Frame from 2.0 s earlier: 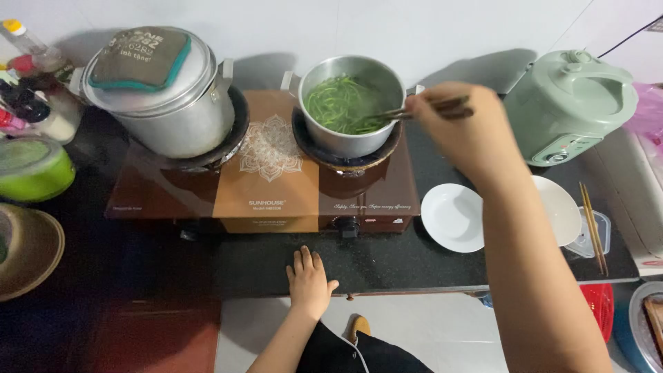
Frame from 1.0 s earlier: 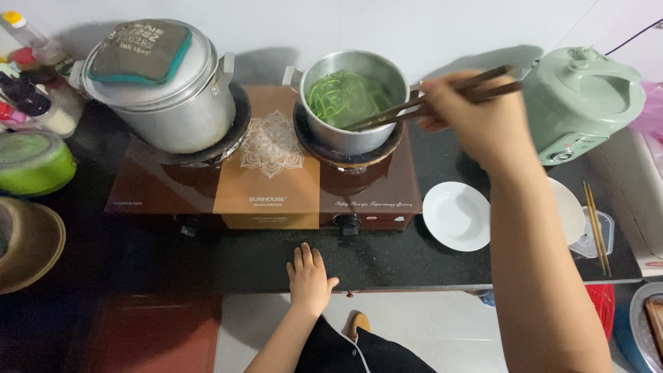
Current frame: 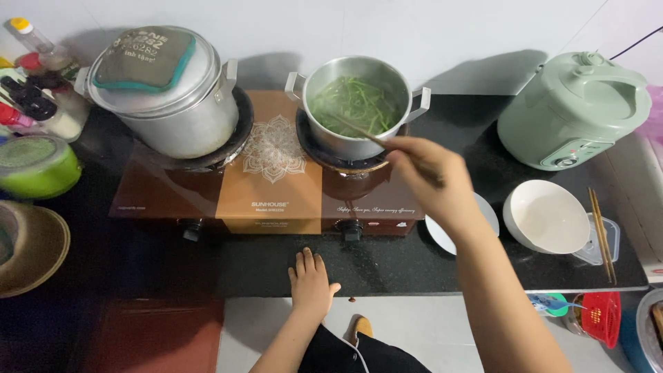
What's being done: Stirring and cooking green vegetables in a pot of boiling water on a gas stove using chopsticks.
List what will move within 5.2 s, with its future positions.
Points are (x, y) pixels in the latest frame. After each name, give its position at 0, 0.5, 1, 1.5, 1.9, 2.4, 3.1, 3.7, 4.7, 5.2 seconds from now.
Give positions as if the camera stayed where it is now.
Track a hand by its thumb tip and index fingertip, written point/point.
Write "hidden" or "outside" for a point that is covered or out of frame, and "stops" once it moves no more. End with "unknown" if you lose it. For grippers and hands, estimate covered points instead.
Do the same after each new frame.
long dark wooden chopsticks: (392, 148) (396, 153) (398, 150) (403, 136) (388, 151) (414, 140) (422, 126) (410, 138) (423, 128) (455, 99)
right hand: (391, 161)/(382, 147) (395, 154)/(390, 146) (399, 155)/(392, 145) (407, 141)/(404, 129) (384, 154)/(381, 144) (416, 133)/(413, 137) (437, 116)/(430, 125) (420, 129)/(413, 137) (450, 110)/(436, 114) (475, 70)/(468, 74)

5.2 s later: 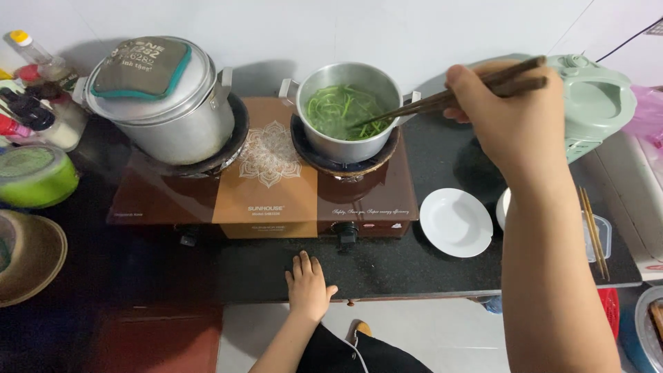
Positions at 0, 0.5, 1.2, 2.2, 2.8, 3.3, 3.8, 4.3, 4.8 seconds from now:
long dark wooden chopsticks: (440, 100) (442, 82) (416, 109) (372, 145) (400, 145) (413, 120) (444, 92) (437, 82) (444, 96)
right hand: (457, 73)/(452, 76) (443, 46)/(448, 59) (426, 95)/(426, 100) (374, 156)/(371, 144) (398, 147)/(395, 139) (426, 102)/(420, 107) (453, 52)/(448, 68) (455, 33)/(450, 51) (465, 57)/(460, 70)

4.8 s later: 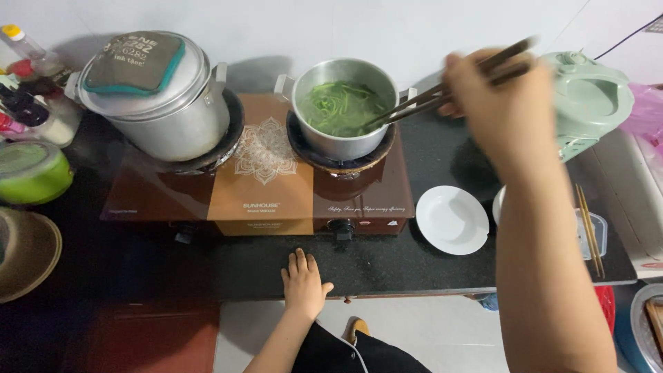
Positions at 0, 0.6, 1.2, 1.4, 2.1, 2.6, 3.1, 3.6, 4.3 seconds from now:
long dark wooden chopsticks: (440, 93) (412, 115) (404, 130) (388, 138) (398, 130) (388, 154) (391, 143) (424, 126) (445, 107)
right hand: (461, 54)/(456, 67) (417, 105)/(415, 106) (399, 141)/(396, 133) (391, 142)/(388, 133) (403, 135)/(397, 125) (380, 163)/(381, 146) (390, 158)/(381, 143) (456, 120)/(443, 119) (469, 98)/(462, 94)

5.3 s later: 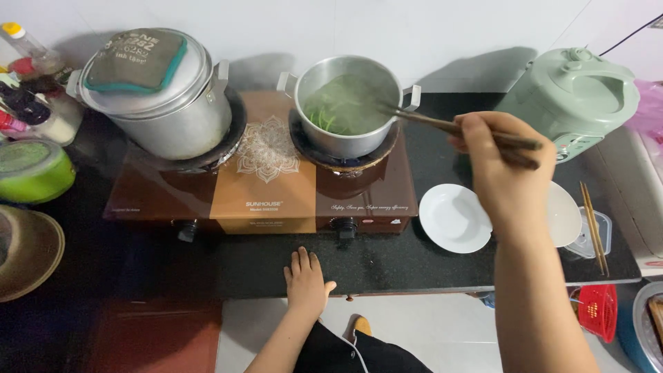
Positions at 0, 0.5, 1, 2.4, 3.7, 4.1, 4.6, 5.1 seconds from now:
long dark wooden chopsticks: (456, 130) (446, 125) (418, 131) (431, 98) (386, 120) (420, 110) (418, 96) (423, 108)
right hand: (468, 120)/(456, 119) (452, 122)/(443, 119) (415, 129)/(409, 123) (453, 74)/(444, 83) (391, 124)/(386, 121) (429, 94)/(425, 98) (421, 72)/(418, 78) (427, 95)/(427, 96)

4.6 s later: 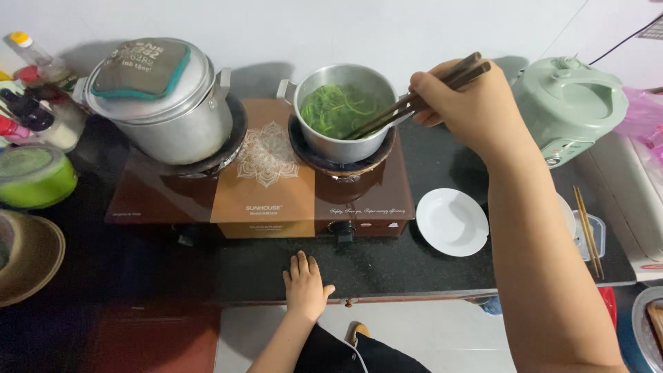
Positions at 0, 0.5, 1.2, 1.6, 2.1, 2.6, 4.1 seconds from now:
long dark wooden chopsticks: (414, 102) (419, 113) (423, 110) (384, 147) (388, 154) (417, 176) (410, 199)
right hand: (417, 78)/(415, 85) (423, 101)/(423, 102) (429, 115)/(425, 106) (382, 157)/(378, 142) (394, 164)/(387, 155) (425, 192)/(419, 175) (423, 240)/(419, 219)

